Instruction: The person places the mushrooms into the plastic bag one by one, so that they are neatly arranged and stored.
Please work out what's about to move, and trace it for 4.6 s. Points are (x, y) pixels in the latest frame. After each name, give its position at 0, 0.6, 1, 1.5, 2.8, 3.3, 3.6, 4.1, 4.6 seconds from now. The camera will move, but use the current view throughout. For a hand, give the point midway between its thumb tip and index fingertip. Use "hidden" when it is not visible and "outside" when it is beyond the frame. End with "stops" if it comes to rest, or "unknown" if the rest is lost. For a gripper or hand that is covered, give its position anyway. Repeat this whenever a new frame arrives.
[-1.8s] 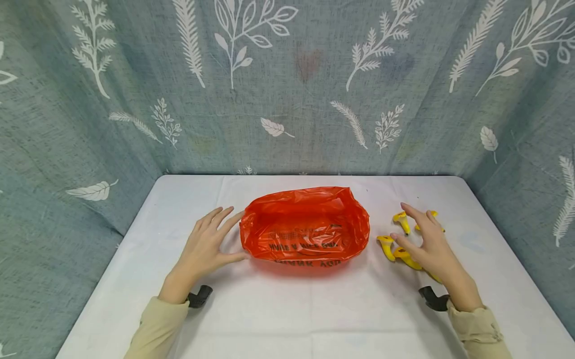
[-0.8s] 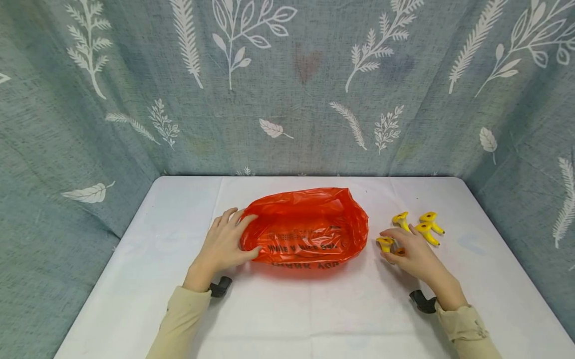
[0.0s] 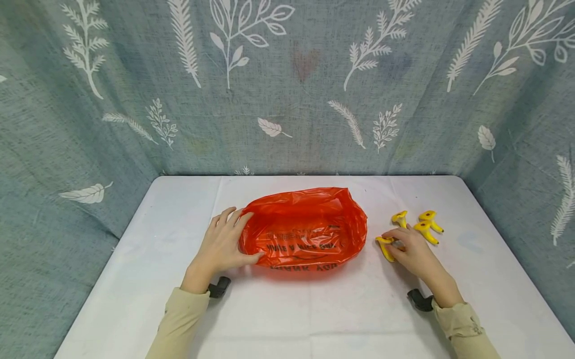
yellow mushroom: (385, 246) (385, 245) (386, 237) (376, 222) (297, 223) (290, 222) (287, 224) (285, 229) (284, 229)
right hand: (372, 242) (374, 240) (376, 231) (368, 217) (288, 216) (281, 216) (278, 218) stops

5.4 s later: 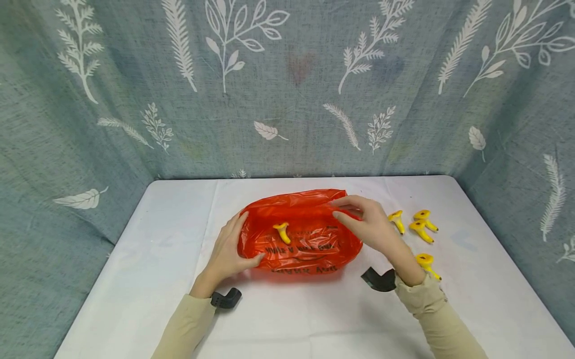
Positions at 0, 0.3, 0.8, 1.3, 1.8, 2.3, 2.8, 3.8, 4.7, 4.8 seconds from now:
yellow mushroom: (402, 256) (402, 256) (402, 256) (401, 257) (400, 255) (391, 239) (371, 222) (307, 219) (299, 221) (298, 219)
right hand: (322, 210) (362, 209) (382, 245) (385, 254) (385, 250) (378, 234) (358, 218) (294, 213) (288, 215) (288, 215)

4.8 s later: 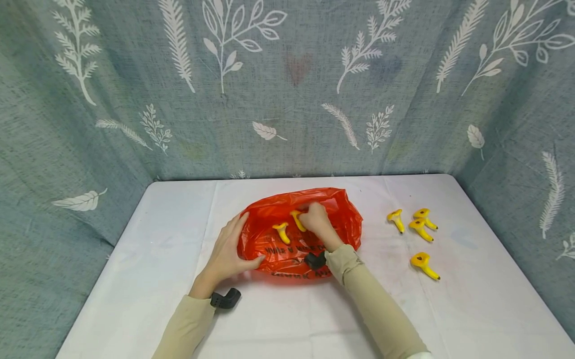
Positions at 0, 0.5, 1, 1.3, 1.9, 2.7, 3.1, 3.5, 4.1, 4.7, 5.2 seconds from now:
yellow mushroom: (397, 219) (397, 219) (397, 219) (397, 219) (397, 219) (397, 219) (397, 219) (396, 217) (399, 218) (398, 215) (391, 207)
right hand: (288, 215) (288, 213) (288, 216) (286, 213) (302, 202) (375, 193) (378, 208) (382, 215) (386, 216) (386, 212) (380, 202)

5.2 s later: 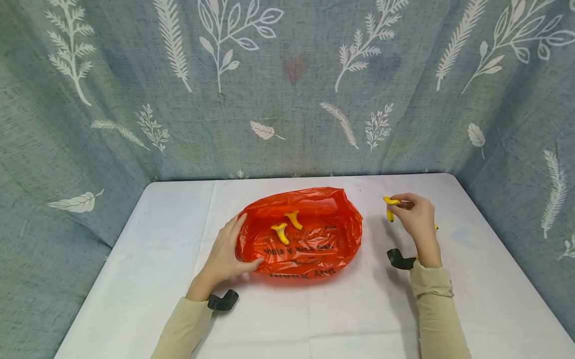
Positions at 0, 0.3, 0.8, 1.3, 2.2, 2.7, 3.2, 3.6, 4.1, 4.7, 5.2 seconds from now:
yellow mushroom: (390, 207) (384, 202) (366, 197) (341, 196) (305, 216) (312, 218) stops
right hand: (379, 202) (372, 197) (356, 191) (330, 190) (294, 211) (300, 211) (305, 212) (304, 212) (302, 210) (305, 210) (329, 204)

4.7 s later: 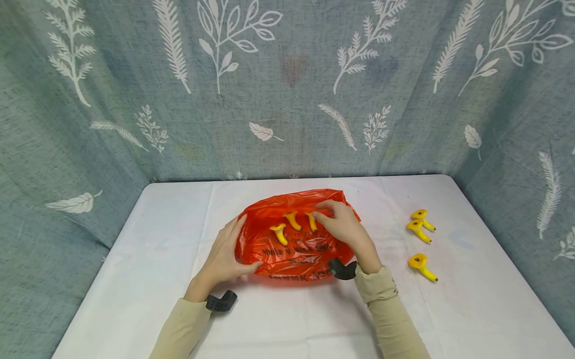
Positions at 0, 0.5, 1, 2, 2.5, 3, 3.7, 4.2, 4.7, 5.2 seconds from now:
yellow mushroom: (421, 266) (421, 266) (421, 266) (419, 266) (418, 264) (408, 251) (382, 227) (347, 216) (303, 216) (269, 228)
right hand: (303, 210) (327, 205) (373, 213) (408, 264) (406, 262) (396, 248) (370, 225) (336, 213) (293, 214) (260, 223)

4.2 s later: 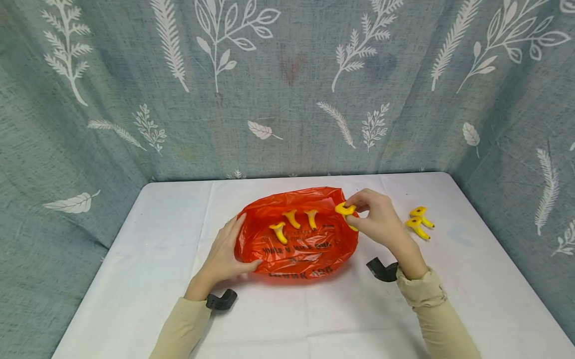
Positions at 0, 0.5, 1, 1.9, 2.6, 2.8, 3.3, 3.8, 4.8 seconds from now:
yellow mushroom: (347, 213) (302, 214) (269, 226) (261, 243) stops
right hand: (336, 211) (292, 213) (259, 222) (252, 236) (250, 232) (251, 226) (268, 209) (310, 192) (403, 206)

